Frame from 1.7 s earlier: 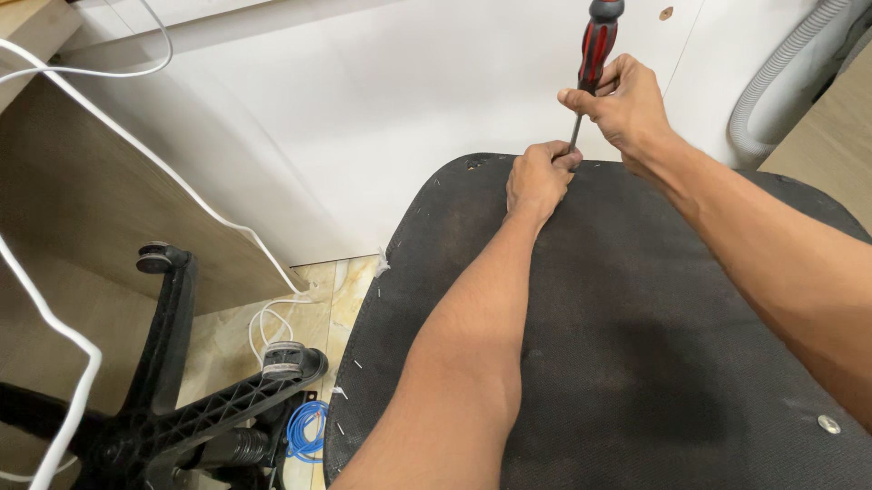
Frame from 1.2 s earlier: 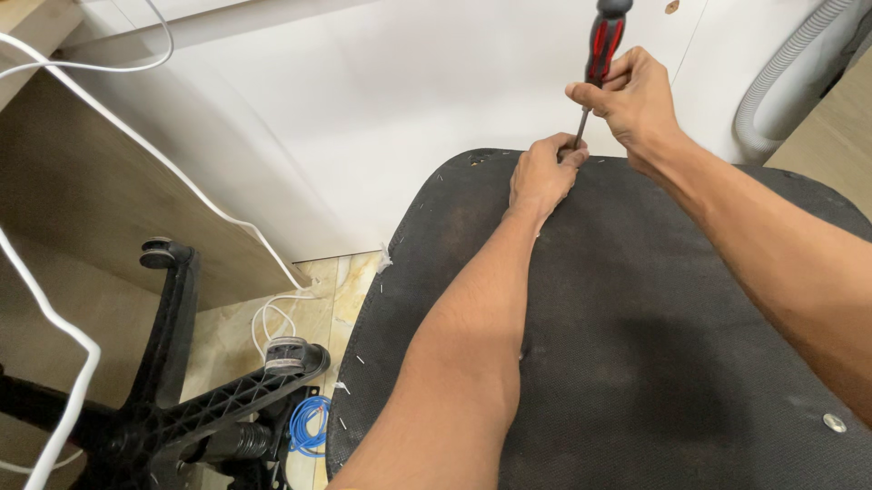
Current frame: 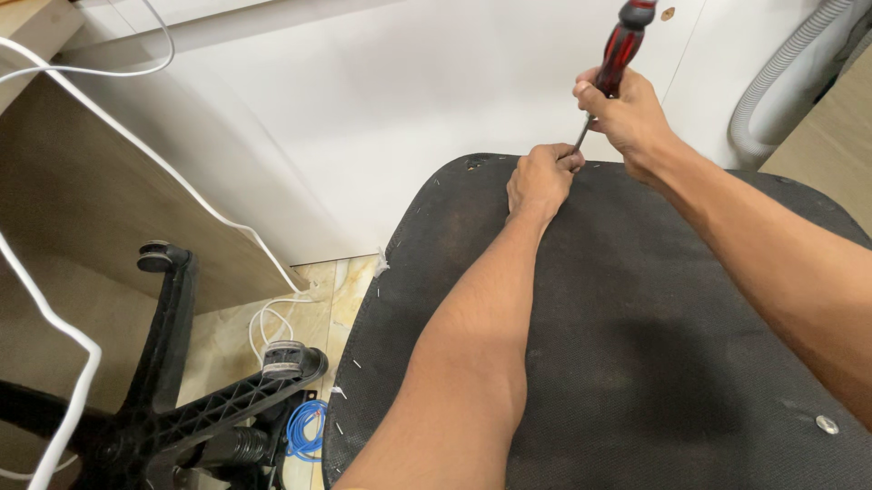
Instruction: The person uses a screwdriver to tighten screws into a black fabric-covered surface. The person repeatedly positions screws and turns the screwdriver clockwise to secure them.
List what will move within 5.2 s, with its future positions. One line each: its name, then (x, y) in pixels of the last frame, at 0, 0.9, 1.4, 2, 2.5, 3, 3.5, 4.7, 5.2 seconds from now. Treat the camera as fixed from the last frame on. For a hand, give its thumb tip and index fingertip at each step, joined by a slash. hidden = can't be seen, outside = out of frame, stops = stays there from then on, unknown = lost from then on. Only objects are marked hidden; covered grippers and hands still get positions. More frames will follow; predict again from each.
red and black screwdriver: (609, 76) (589, 77) (592, 76) (583, 72) (582, 74) (581, 77) (587, 75) (592, 72) (580, 80)

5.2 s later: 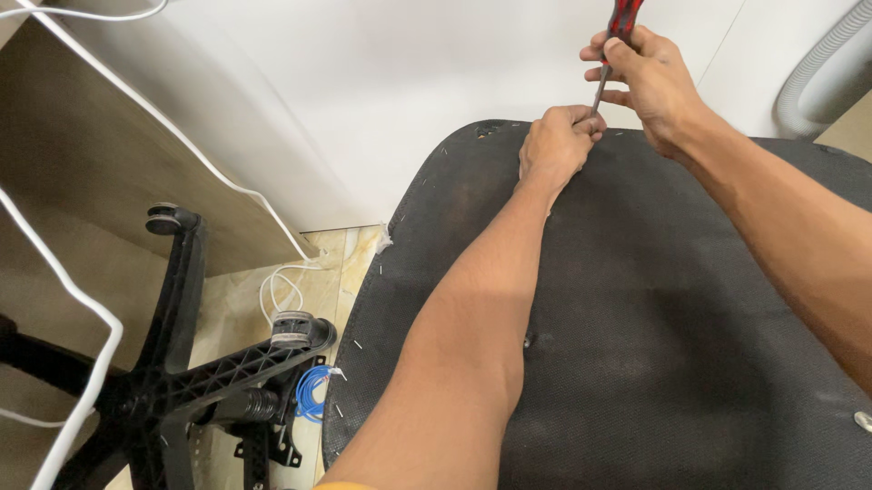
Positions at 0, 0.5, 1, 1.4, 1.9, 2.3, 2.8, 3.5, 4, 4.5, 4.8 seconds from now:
left hand: (596, 121)/(603, 134) (593, 118)/(599, 129) (594, 120)/(598, 128) (597, 116)/(596, 122) (598, 120)/(591, 119) (595, 121)/(596, 125) (594, 120)/(601, 129) (604, 121)/(604, 127) (603, 122)/(601, 129) stops
right hand: (611, 46)/(597, 47) (606, 45)/(600, 42) (596, 50)/(611, 47) (590, 53)/(622, 44) (586, 48)/(605, 46) (597, 55)/(603, 55) (609, 47)/(601, 45) (604, 52)/(629, 46) (592, 58)/(612, 49) (595, 57)/(617, 51) (603, 55)/(594, 45)

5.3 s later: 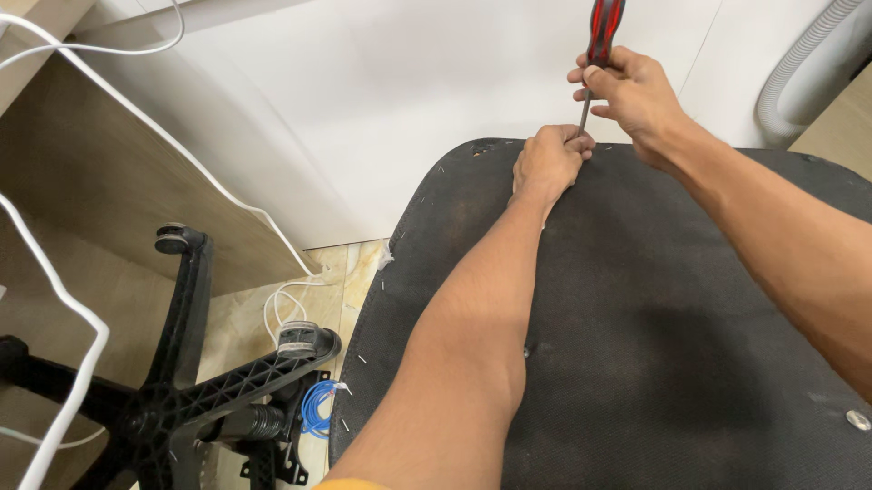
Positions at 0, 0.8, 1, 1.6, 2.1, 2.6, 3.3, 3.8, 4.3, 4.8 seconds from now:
right hand: (589, 73)/(582, 67) (580, 80)/(611, 74) (589, 76)/(582, 73) (582, 82)/(606, 82) (580, 75)/(605, 76) (579, 78)/(606, 76) (581, 79)/(575, 71) (586, 74)/(573, 76) stops

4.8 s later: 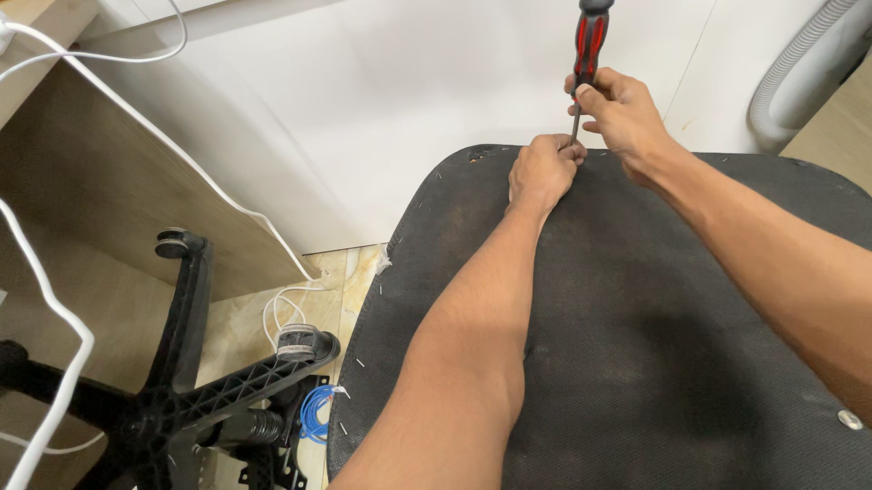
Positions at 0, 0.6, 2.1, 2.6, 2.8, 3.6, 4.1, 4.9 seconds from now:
right hand: (578, 90)/(568, 86) (578, 92)/(577, 87) (577, 92)/(586, 94) (573, 91)/(572, 88) (576, 94)/(578, 98) (574, 96)/(580, 108) (582, 79)/(570, 80) (572, 80)/(562, 86)

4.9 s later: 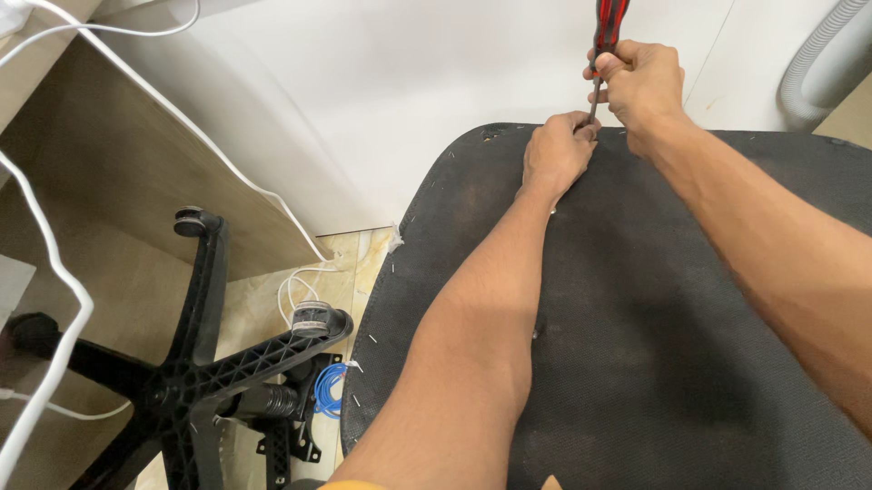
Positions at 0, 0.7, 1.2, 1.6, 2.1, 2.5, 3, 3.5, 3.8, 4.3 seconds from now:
red and black screwdriver: (605, 42) (621, 65) (570, 87) (565, 90) (554, 89) (565, 88) (561, 91) (547, 89) stops
left hand: (596, 128)/(596, 126) (550, 127)/(565, 120) (523, 150)/(539, 142) (549, 177)/(550, 151) (551, 178)/(551, 164) (549, 170)/(559, 163) (549, 169)/(550, 160) (554, 173)/(543, 163) (557, 174)/(541, 167) (557, 170)/(546, 157)
right hand: (600, 51)/(589, 59) (639, 65)/(605, 65) (579, 89)/(546, 94) (573, 94)/(542, 103) (538, 100)/(542, 87) (557, 88)/(541, 88) (545, 112)/(560, 99) (546, 117)/(547, 92) (535, 124)/(540, 107) (548, 113)/(544, 91)

